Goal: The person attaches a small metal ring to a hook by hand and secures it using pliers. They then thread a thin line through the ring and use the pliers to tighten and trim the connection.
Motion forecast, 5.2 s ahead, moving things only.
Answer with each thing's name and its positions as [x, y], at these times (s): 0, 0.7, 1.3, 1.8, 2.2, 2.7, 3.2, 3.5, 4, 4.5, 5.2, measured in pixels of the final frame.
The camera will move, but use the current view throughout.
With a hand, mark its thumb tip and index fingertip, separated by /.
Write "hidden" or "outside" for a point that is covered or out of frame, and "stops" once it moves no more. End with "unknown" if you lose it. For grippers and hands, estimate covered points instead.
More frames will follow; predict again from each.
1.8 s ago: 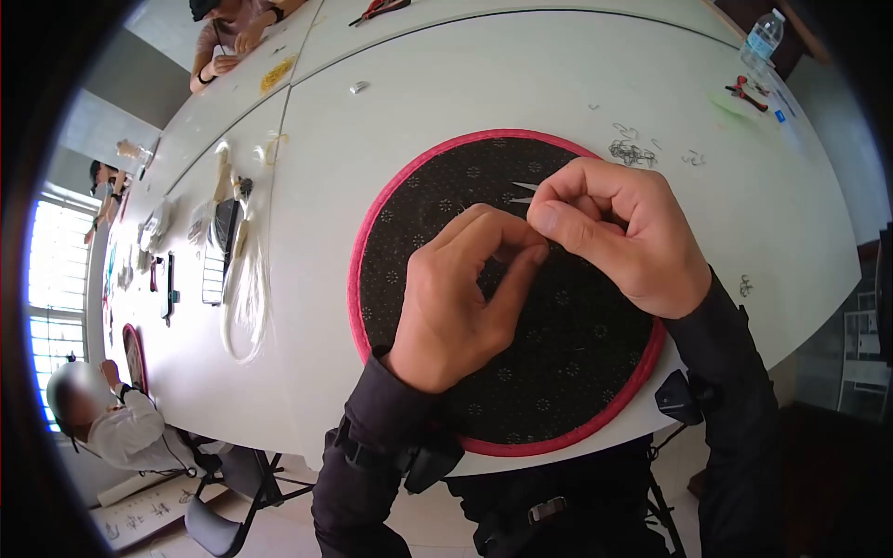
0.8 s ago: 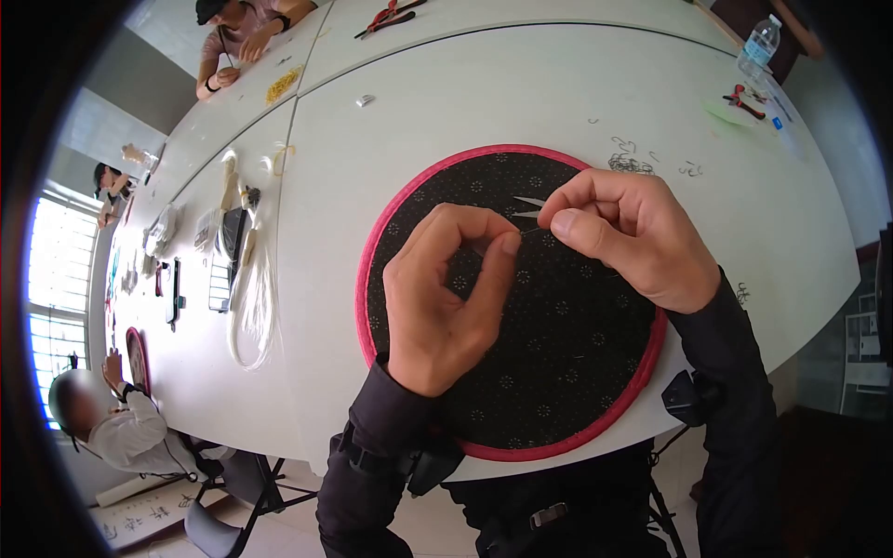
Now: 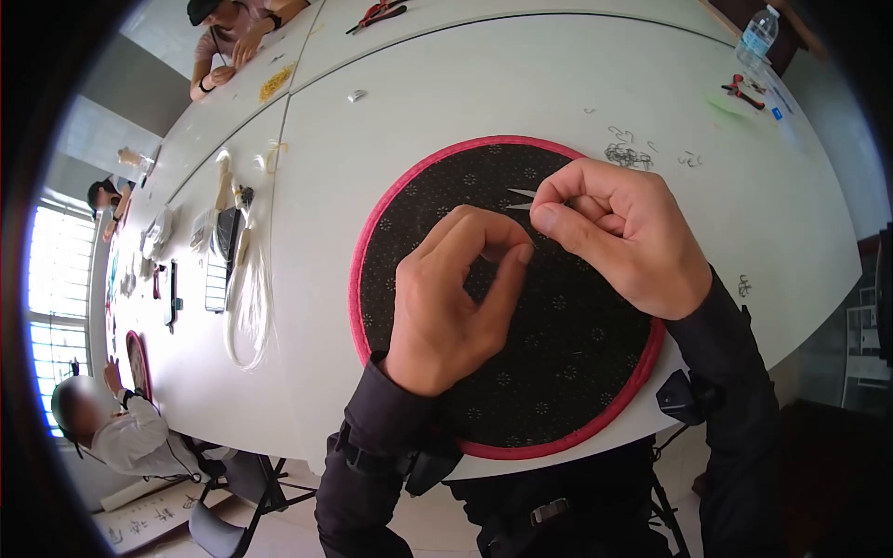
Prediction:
small dark metal hook: [534, 244] [498, 219] [539, 246] [529, 238] [508, 222] [539, 245] [510, 224] [540, 246] [517, 230] [541, 249] [544, 252]
thin clear fishing line: [533, 232] [501, 235] [532, 234] [520, 234] [511, 233] [535, 234] [513, 236] [518, 235] [528, 235] [538, 234] [537, 237]
left hand: [514, 251]/[511, 245] [485, 230]/[477, 225] [511, 253]/[513, 244] [512, 249]/[505, 242] [491, 233]/[483, 231] [515, 252]/[511, 245] [496, 236]/[488, 231] [519, 255]/[514, 248] [501, 241]/[496, 239] [520, 254]/[515, 251] [500, 238]/[495, 234]
right hand: [544, 215]/[546, 220] [522, 254]/[527, 245] [537, 216]/[538, 222] [530, 227]/[529, 238] [523, 245]/[525, 250] [544, 220]/[548, 221] [532, 251]/[536, 248] [546, 225]/[550, 221] [532, 245]/[538, 243] [551, 217]/[557, 219] [536, 248]/[545, 244]

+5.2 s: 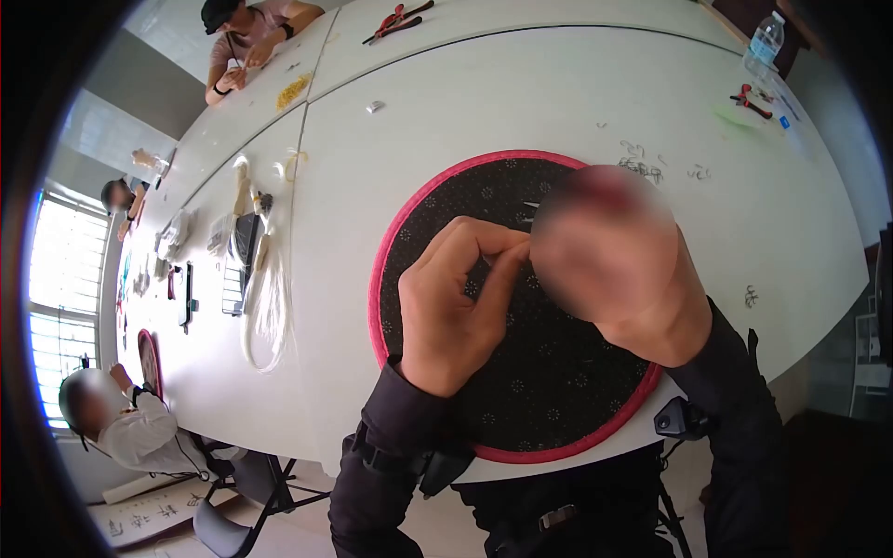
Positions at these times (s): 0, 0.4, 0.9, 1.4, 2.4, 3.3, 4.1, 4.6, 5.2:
small dark metal hook: [559, 264] [560, 266] [530, 238] [557, 264] [560, 264] hidden hidden hidden hidden
left hand: [517, 251]/[513, 248] [541, 273]/[535, 268] [514, 251]/[509, 249] [538, 270]/[532, 265] [536, 270]/[531, 266] [519, 259]/[520, 257] [552, 283]/[547, 280] [552, 285]/[553, 282] [522, 249]/[520, 243]
right hand: [551, 261]/[560, 258] [561, 235]/[566, 233] [544, 268]/[550, 264] [565, 238]/[573, 234] [565, 247]/[566, 241] [555, 264]/[561, 264] [565, 255]/[562, 249] [560, 257]/[552, 259] [551, 270]/[552, 284]

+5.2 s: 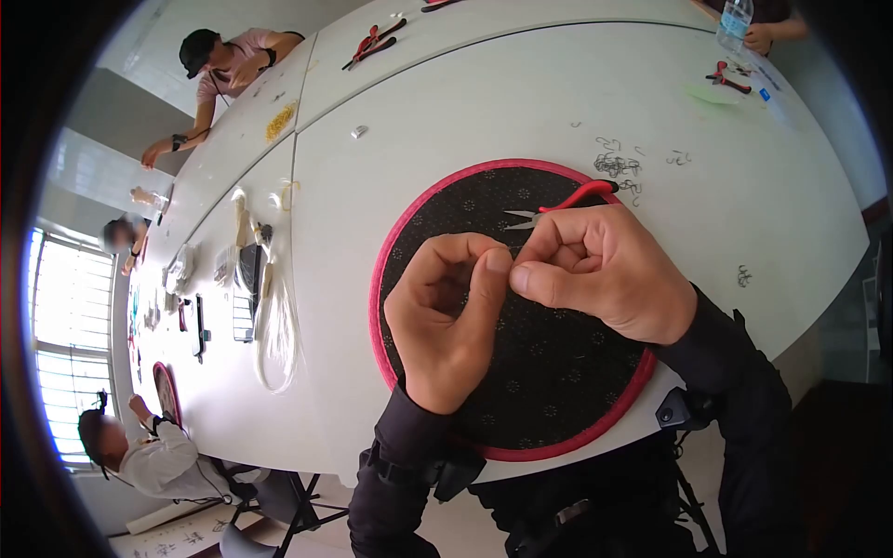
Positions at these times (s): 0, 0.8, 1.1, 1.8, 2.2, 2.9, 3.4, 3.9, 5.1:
red and black flat-nose pliers: [543, 216] [543, 216] [543, 216] [536, 257] [533, 266] [591, 228] [724, 157] [771, 159] [522, 215]
thin clear fishing line: hidden [447, 221] [472, 229] [480, 238] [477, 241] [493, 213] [493, 200] [497, 196] [512, 257]
left hand: [496, 258]/[494, 252] [424, 230]/[445, 240] [445, 233]/[460, 242] [452, 237]/[467, 233] [456, 241]/[467, 236] [428, 236]/[452, 244] [421, 235]/[446, 245] [415, 234]/[439, 242] [486, 259]/[505, 260]
right hand: [522, 275]/[527, 288] [579, 323]/[563, 274] [590, 248]/[577, 185] [548, 274]/[569, 251] [539, 280]/[564, 261] [603, 239]/[623, 235] [735, 171]/[731, 189] [778, 172]/[769, 188] [517, 246]/[529, 253]

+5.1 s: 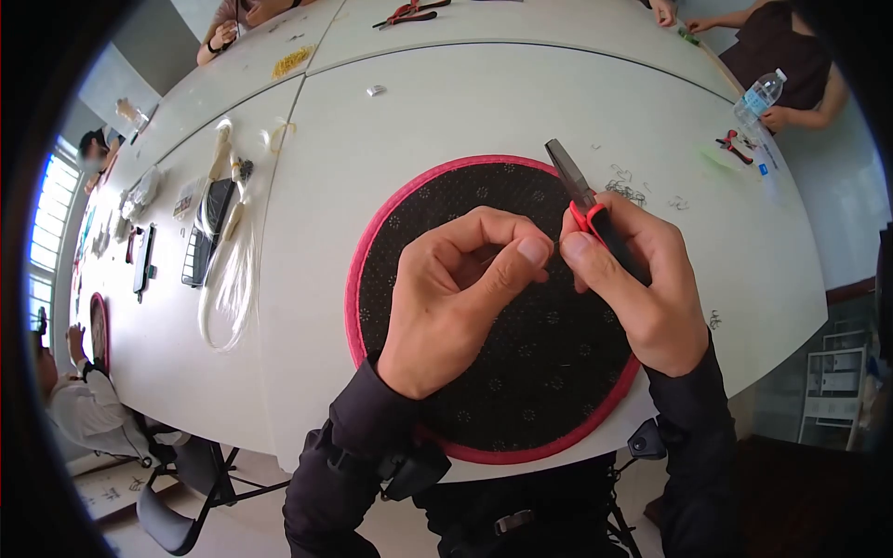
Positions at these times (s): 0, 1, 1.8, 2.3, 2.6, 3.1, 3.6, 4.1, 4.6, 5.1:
red and black flat-nose pliers: [587, 209] [611, 187] [589, 201] [586, 209] [583, 209] [580, 213] [583, 211] [586, 203] stops
thin clear fishing line: [557, 248] [560, 223] [556, 235] [552, 240] [550, 243] stops
left hand: [533, 243]/[542, 251] [518, 237]/[546, 248] [539, 247]/[547, 238] [541, 248]/[544, 249] [539, 251]/[545, 252] [535, 249]/[544, 257] [527, 248]/[540, 255] [525, 241]/[546, 252] [534, 239]/[545, 253] [529, 242]/[539, 232]
right hand: [571, 238]/[570, 249] [585, 221]/[582, 211] [568, 242]/[565, 225] [563, 251]/[561, 223] [562, 261]/[558, 234] [558, 260]/[558, 232] [562, 255]/[561, 234] [568, 257]/[563, 244] stops

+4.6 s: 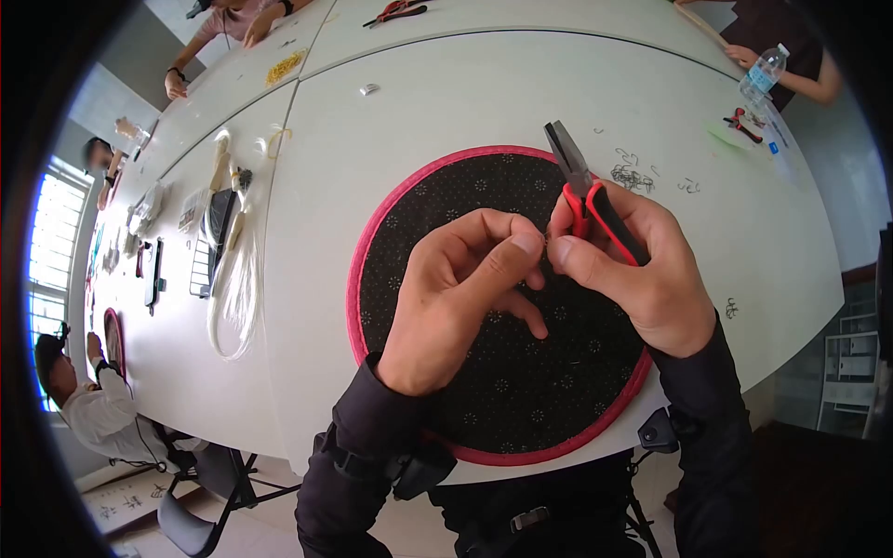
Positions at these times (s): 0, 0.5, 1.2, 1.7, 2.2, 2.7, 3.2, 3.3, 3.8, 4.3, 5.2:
red and black flat-nose pliers: [583, 193] [583, 191] [592, 197] [612, 261] [586, 223] [585, 220] [578, 222] [579, 222] [578, 220] [614, 268] [609, 277]
small dark metal hook: [546, 240] [546, 243] [549, 254] [547, 250] [564, 271] [559, 270] [559, 268] [559, 268] [557, 268] [550, 258] [545, 264]
left hand: [527, 233]/[543, 247] [523, 237]/[534, 225] [526, 268]/[527, 252] [521, 264]/[522, 249] [537, 282]/[541, 269] [539, 283]/[540, 265] [533, 285]/[542, 267] [533, 285]/[544, 265] [533, 284]/[540, 265] [525, 271]/[525, 260] [523, 273]/[524, 266]
right hand: [564, 248]/[560, 238] [566, 248]/[556, 234] [605, 210]/[577, 220] [614, 279]/[620, 257] [579, 259]/[569, 252] [572, 261]/[560, 246] [572, 261]/[553, 247] [574, 259]/[554, 244] [578, 256]/[556, 245] [611, 296]/[626, 257] [600, 303]/[620, 270]

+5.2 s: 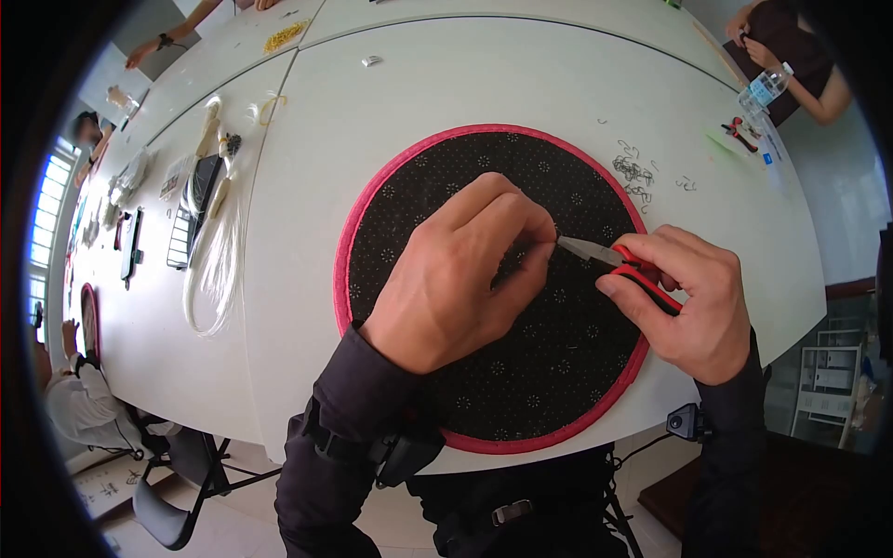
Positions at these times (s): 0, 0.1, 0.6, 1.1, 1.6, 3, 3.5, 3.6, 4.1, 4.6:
red and black flat-nose pliers: [618, 259] [618, 260] [627, 198] [633, 207] [640, 225] [636, 247] [632, 250] [632, 249] [611, 219] [603, 230]
small dark metal hook: [557, 240] [555, 242] [584, 243] [579, 244] [579, 249] [570, 253] [573, 252] [573, 252] [547, 214] [541, 209]
left hand: [532, 249]/[536, 240] [532, 249]/[536, 240] [552, 255]/[553, 240] [558, 269]/[557, 238] [553, 269]/[551, 248] [551, 267]/[550, 243] [551, 266]/[551, 248] [551, 265]/[552, 247] [519, 227]/[522, 215] [515, 224]/[521, 214]
right hand: [608, 285]/[629, 253] [608, 286]/[629, 254] [608, 249]/[603, 210] [599, 246]/[598, 199] [594, 253]/[603, 205] [590, 262]/[602, 215] [588, 265]/[600, 218] [587, 265]/[599, 218] [602, 246]/[615, 214] [592, 251]/[606, 223]

